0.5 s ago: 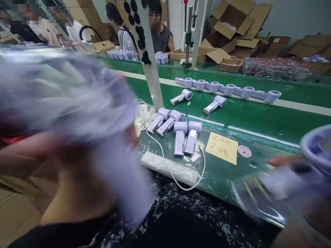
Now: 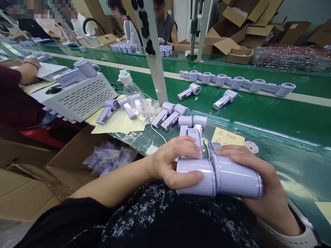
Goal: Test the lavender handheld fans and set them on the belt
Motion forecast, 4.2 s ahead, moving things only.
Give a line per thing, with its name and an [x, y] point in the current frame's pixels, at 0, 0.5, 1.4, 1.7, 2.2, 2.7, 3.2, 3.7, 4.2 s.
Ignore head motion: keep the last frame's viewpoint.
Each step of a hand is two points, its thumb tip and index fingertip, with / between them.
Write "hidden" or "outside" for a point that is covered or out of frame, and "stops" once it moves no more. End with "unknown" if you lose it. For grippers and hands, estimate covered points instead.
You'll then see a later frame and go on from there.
lavender handheld fan: [195, 169] [213, 156] hidden hidden hidden hidden hidden hidden hidden
lavender handheld fan: hidden hidden [226, 94] [228, 92] [175, 117] [171, 120] [165, 123] [164, 117] [173, 116]
lavender handheld fan: hidden hidden [234, 100] [237, 92] [191, 113] [188, 116] [184, 117] [177, 110] [230, 135]
white charging cable: [158, 134] [158, 134] [203, 171] [196, 175] [185, 186] [186, 193] [185, 185] [194, 185] [189, 180]
left hand: [194, 177]/[200, 178] [219, 193]/[209, 138] [232, 104]/[228, 101] [239, 97]/[235, 96] [160, 105]/[184, 124] [151, 106]/[181, 125] [144, 112]/[176, 131] [157, 117]/[183, 121] [176, 123]/[181, 115]
right hand: [224, 177]/[232, 161] [202, 181]/[220, 131] [205, 143]/[204, 142] [213, 139]/[210, 136] [187, 156]/[194, 172] [191, 156]/[188, 165] [189, 154]/[191, 173] [210, 145]/[208, 152] [221, 145]/[218, 136]

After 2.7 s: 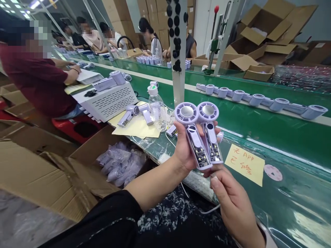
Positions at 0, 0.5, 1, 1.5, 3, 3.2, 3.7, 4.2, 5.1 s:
lavender handheld fan: [193, 133] [187, 135] [187, 129] [193, 128] [207, 146] [208, 144] [211, 148] [208, 148] [170, 139]
lavender handheld fan: [210, 131] [207, 131] [200, 124] [252, 156] [242, 162] [243, 161] [245, 165] [243, 159] [235, 166]
white charging cable: [199, 210] [197, 201] [206, 202] [199, 194] stops
left hand: [178, 118]/[201, 138] [172, 123]/[195, 143] [182, 130]/[203, 134] [197, 136]/[201, 128] [217, 157]/[211, 150] [218, 158]/[211, 151] [222, 161]/[215, 153] [218, 159]/[211, 152] [174, 152]/[169, 145]
right hand: [210, 172]/[205, 180] [208, 169]/[208, 190] [229, 163]/[225, 169] [242, 165]/[238, 155] [237, 168]/[231, 161] [241, 168]/[233, 161] [241, 170]/[233, 164] [239, 159]/[234, 159] [231, 164]/[226, 166]

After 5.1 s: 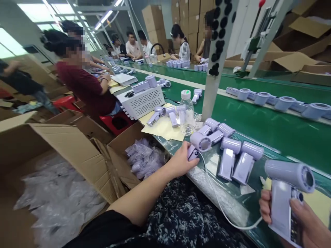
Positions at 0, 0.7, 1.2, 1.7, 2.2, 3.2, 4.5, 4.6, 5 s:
lavender handheld fan: [198, 145] [202, 152] [196, 158] stops
lavender handheld fan: [285, 196] [284, 200] [288, 217] [288, 208] [282, 206] [212, 153] [208, 175] [209, 175] [192, 169]
clear plastic water bottle: [187, 112] [187, 112] [187, 112] [179, 106] [171, 105] [166, 113] stops
white wiping cloth: hidden hidden hidden hidden hidden hidden [220, 162] [217, 161] [214, 170]
left hand: [201, 160]/[195, 151] [202, 161]/[200, 150] [198, 135]/[190, 122] [183, 114]/[186, 102] [181, 111]/[184, 116] [173, 133]/[165, 121] [217, 187]/[219, 160] [217, 185]/[219, 162] [193, 175]/[204, 159]
right hand: [282, 193]/[269, 191] [302, 201]/[276, 188] [285, 203]/[275, 193] [282, 198]/[273, 187] [279, 197]/[271, 185] [206, 151]/[207, 147] [212, 154]/[216, 140] [213, 152]/[216, 141] [208, 163]/[202, 139]

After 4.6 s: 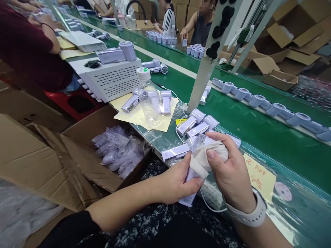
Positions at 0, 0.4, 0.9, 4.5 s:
lavender handheld fan: [195, 171] [179, 166] [171, 154] [231, 167]
white wiping cloth: [208, 158] [203, 166] [182, 120] [179, 136]
left hand: [205, 182]/[205, 156] [181, 175]/[191, 154] [172, 165]/[173, 151] [178, 141]/[175, 116]
right hand: [205, 149]/[206, 136] [197, 159]/[191, 133] [174, 114]/[173, 116] [231, 198]/[221, 179]

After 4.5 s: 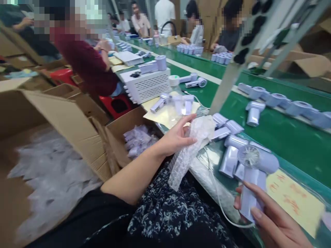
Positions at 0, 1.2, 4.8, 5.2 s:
lavender handheld fan: [255, 176] [248, 180] hidden hidden
lavender handheld fan: hidden [217, 122] [214, 119] [226, 111]
lavender handheld fan: [254, 112] [254, 112] [299, 149] outside
white wiping cloth: [199, 134] [197, 132] [198, 126] [198, 126]
left hand: [198, 138]/[197, 116] [196, 162]/[196, 162] [213, 128]/[208, 123] [225, 127]/[214, 116]
right hand: [253, 208]/[242, 187] [247, 197]/[253, 180] [306, 160]/[294, 158] outside/[313, 186]

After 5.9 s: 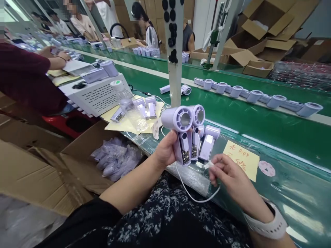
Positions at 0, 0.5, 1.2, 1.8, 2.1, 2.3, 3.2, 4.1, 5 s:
lavender handheld fan: [180, 132] [180, 132] [176, 135] [182, 140] [175, 129] [190, 145] [203, 148] [200, 148] [188, 158]
lavender handheld fan: [196, 130] [196, 127] [192, 129] [197, 131] [187, 124] [234, 146] [228, 156] [227, 160] [213, 158]
white charging cable: [191, 198] [187, 206] [183, 199] [189, 202] [198, 197] [197, 190] stops
left hand: [177, 127]/[189, 133] [165, 123]/[189, 137] [157, 124]/[186, 139] [162, 138]/[191, 146] [167, 130]/[188, 135] [195, 153]/[200, 146] [212, 163]/[206, 153] [207, 161]/[202, 153] [182, 159]/[197, 164]
right hand: [208, 162]/[208, 165] [197, 163]/[195, 180] [199, 166]/[197, 182] [202, 163]/[199, 181] [222, 162]/[221, 166] [217, 171]/[219, 155] [223, 165]/[217, 156] [222, 166]/[217, 165] [210, 164]/[205, 151]

